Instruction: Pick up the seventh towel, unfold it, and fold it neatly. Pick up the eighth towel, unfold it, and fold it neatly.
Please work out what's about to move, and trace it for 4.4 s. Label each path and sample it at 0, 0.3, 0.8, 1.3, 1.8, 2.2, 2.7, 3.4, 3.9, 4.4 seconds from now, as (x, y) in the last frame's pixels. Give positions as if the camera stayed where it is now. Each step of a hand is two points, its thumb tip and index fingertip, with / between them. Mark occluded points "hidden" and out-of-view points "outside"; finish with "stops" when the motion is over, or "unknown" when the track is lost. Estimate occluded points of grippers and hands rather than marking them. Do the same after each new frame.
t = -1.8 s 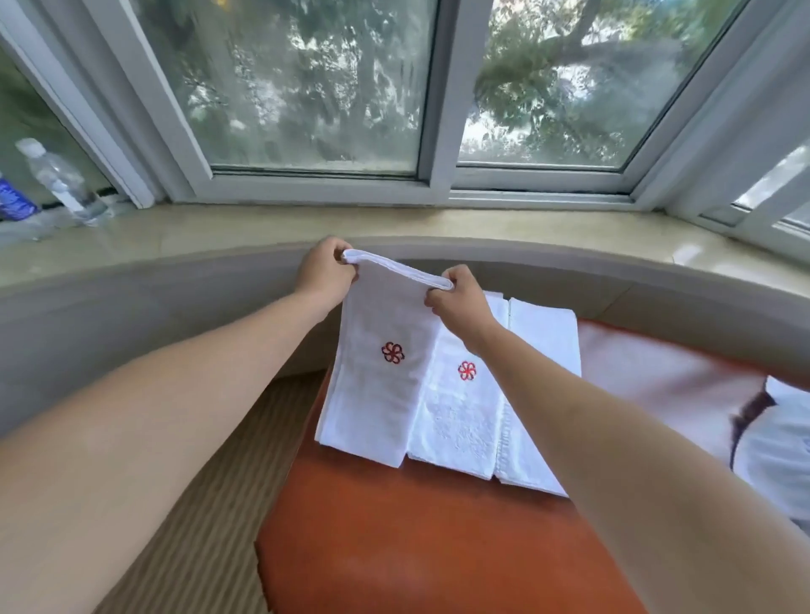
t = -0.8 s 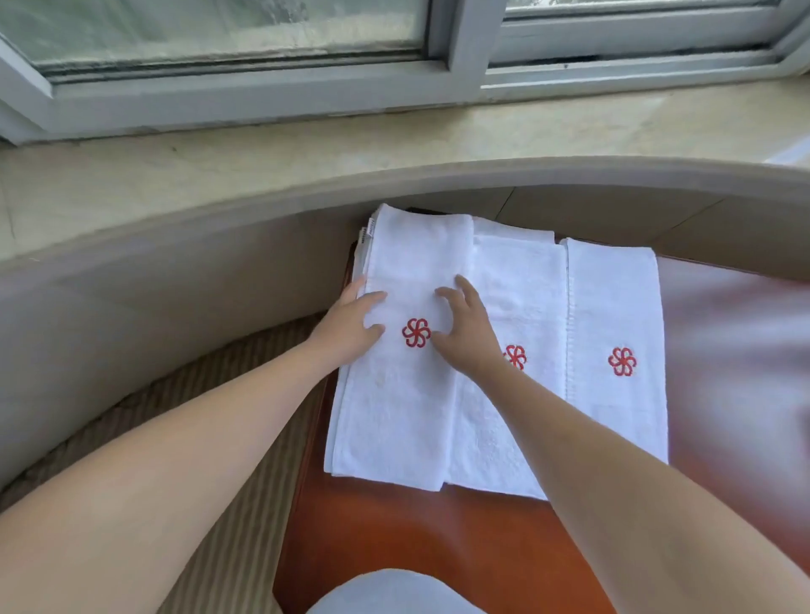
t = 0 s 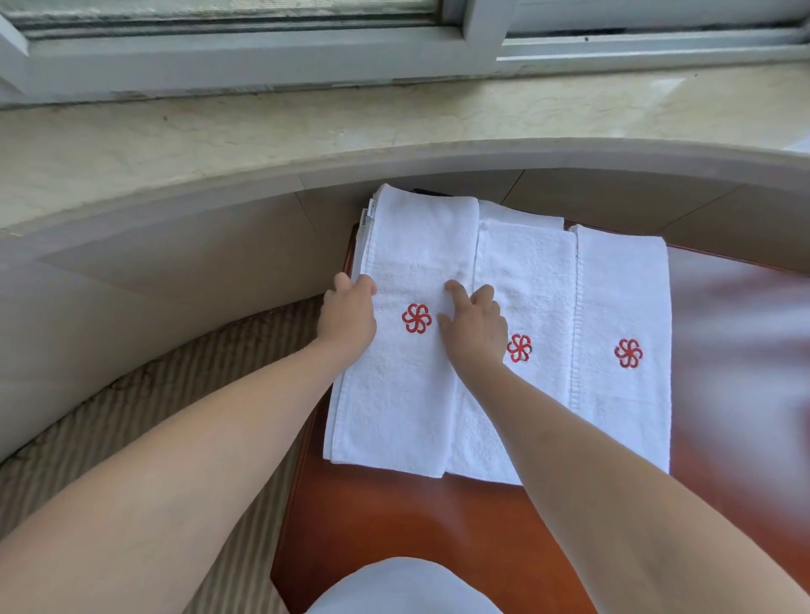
left hand: (350, 315)/(368, 291) (367, 371)/(383, 321) (346, 512)/(360, 454) outside outside outside outside outside outside outside
right hand: (447, 313)/(455, 287) (440, 369)/(431, 318) (418, 536)/(423, 473) outside outside outside outside outside outside outside

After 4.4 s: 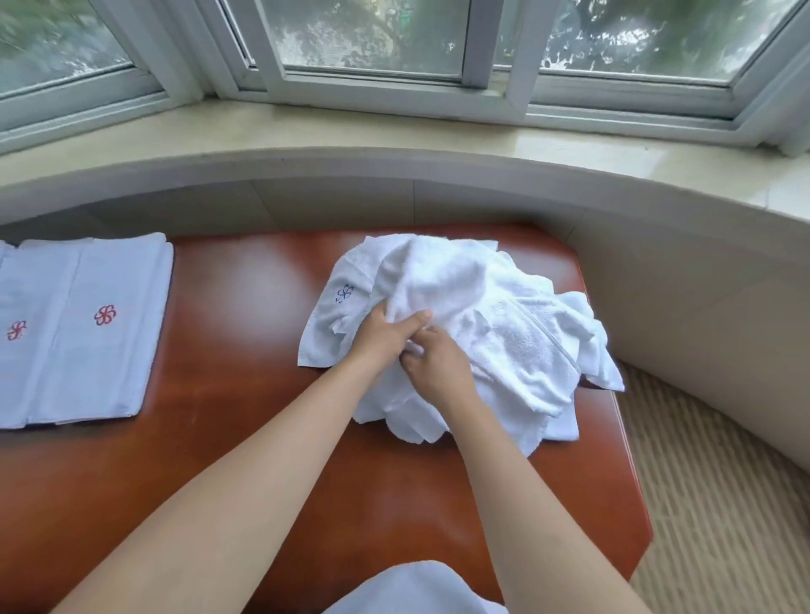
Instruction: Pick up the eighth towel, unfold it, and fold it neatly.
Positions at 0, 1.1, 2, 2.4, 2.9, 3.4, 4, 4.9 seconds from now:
white towel with purple flower: (433, 294) (286, 486) (227, 461) (290, 413) (307, 416) (286, 426) (242, 436) (269, 437)
left hand: (428, 310)/(411, 307) (242, 526)/(229, 496) (106, 453)/(112, 457) (239, 470)/(246, 447) (229, 467)/(224, 450) (201, 460)/(192, 467) (162, 475)/(169, 473) (217, 492)/(203, 500)
right hand: (409, 347)/(400, 347) (308, 510)/(322, 484) (181, 366)/(168, 366) (310, 414)/(325, 403) (307, 455)/(317, 468) (294, 445)/(305, 448) (272, 409)/(279, 412) (315, 466)/(321, 448)

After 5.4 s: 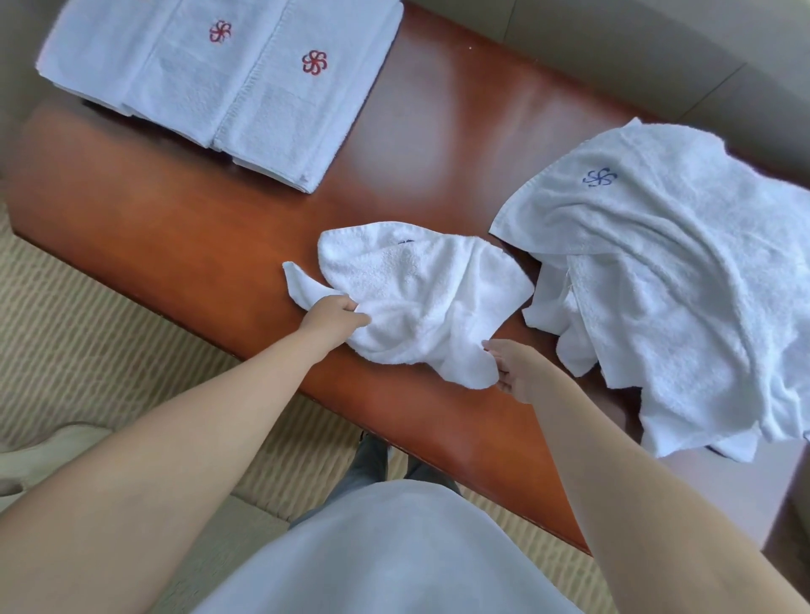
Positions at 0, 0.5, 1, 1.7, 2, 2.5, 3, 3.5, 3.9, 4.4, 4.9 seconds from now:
white towel with purple flower: (420, 301) (420, 247) (454, 18) (412, 145) (419, 101) (404, 326) (406, 277) (415, 257) (415, 256) (416, 258) (412, 263)
left hand: (366, 318)/(353, 323) (300, 151)/(296, 154) outside outside outside (173, 231)/(185, 217) (296, 281)/(293, 250) (312, 328)/(301, 314) (312, 317)/(306, 320) (296, 311)/(298, 316) (291, 332)/(292, 333)
right hand: (480, 347)/(480, 358) (601, 219)/(620, 234) outside (759, 29)/outside (740, 25)/outside (654, 269)/(645, 254) (499, 311)/(506, 293) (503, 352)/(518, 346) (500, 339)/(509, 342) (506, 334)/(508, 337) (493, 364)/(493, 366)

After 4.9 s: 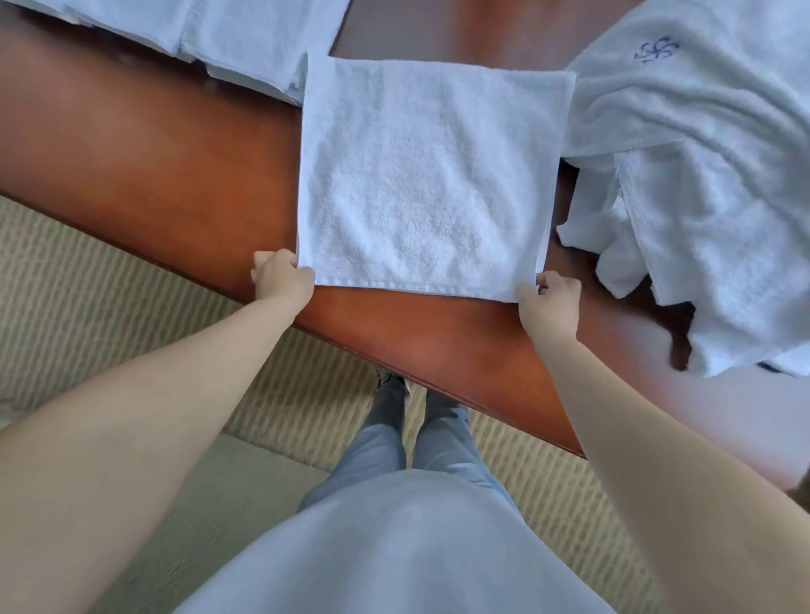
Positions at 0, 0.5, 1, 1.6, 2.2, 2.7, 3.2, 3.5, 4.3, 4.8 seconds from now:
white towel with purple flower: (430, 180) (427, 181) (436, 200) (458, 106) (416, 281) (415, 297) (416, 251) stops
left hand: (299, 271)/(300, 272) (314, 272)/(297, 271) (291, 292)/(290, 277) (187, 8)/(185, 4) (291, 345)/(298, 339) (287, 337)/(290, 339) (278, 207)/(281, 222) (295, 188)/(298, 194) (400, 247)/(397, 210) (380, 245)/(363, 201)
right hand: (527, 290)/(526, 292) (531, 292)/(528, 295) (567, 309)/(570, 282) outside (553, 358)/(540, 349) (552, 346)/(549, 346) (555, 206)/(553, 222) (552, 200)/(544, 216) (441, 249)/(451, 216) (486, 254)/(501, 219)

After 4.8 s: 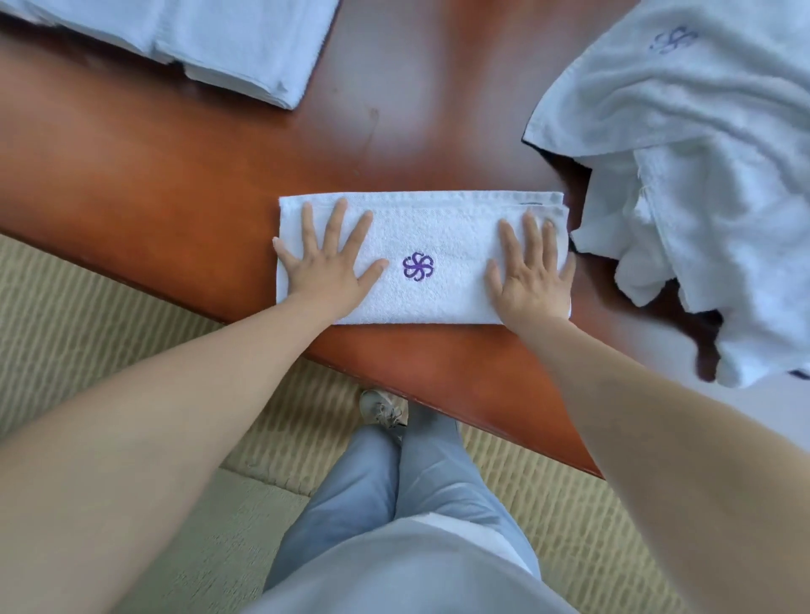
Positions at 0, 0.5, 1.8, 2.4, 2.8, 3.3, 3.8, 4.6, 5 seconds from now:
white towel with purple flower: (423, 260) (436, 256) (312, 189) outside outside outside outside outside outside
left hand: (381, 256)/(361, 210) (464, 261)/(465, 215) (289, 58)/(289, 39) outside outside outside outside outside outside
right hand: (496, 263)/(509, 225) (563, 309)/(561, 311) (429, 115)/(413, 88) outside outside outside outside outside outside

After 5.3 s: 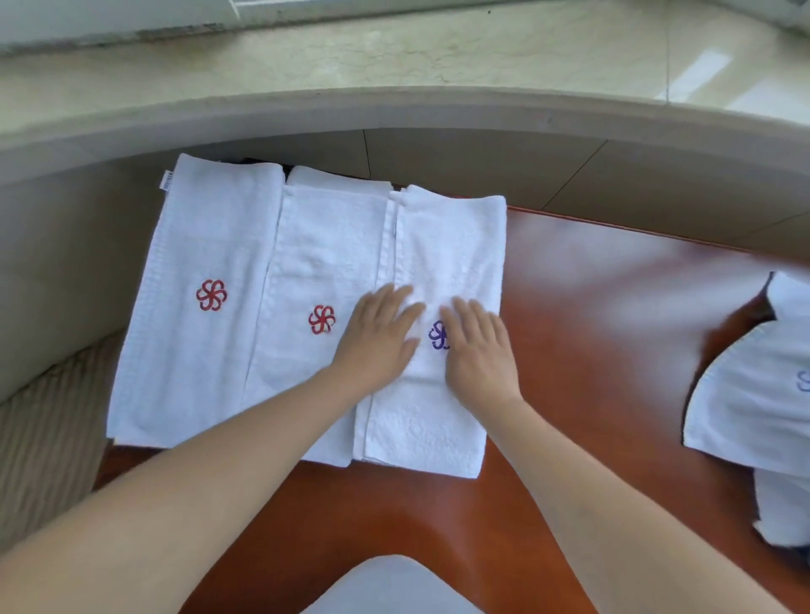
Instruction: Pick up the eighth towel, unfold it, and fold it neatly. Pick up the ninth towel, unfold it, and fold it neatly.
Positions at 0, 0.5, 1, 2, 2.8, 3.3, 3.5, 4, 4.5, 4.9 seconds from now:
white terry towel: outside outside outside outside outside outside outside outside outside (654, 577)
left hand: (414, 339)/(417, 304) (376, 513)/(372, 464) outside/(413, 579) outside outside outside outside outside outside outside
right hand: (463, 347)/(450, 308) (449, 551)/(443, 498) outside/(486, 583) outside outside outside outside outside outside outside

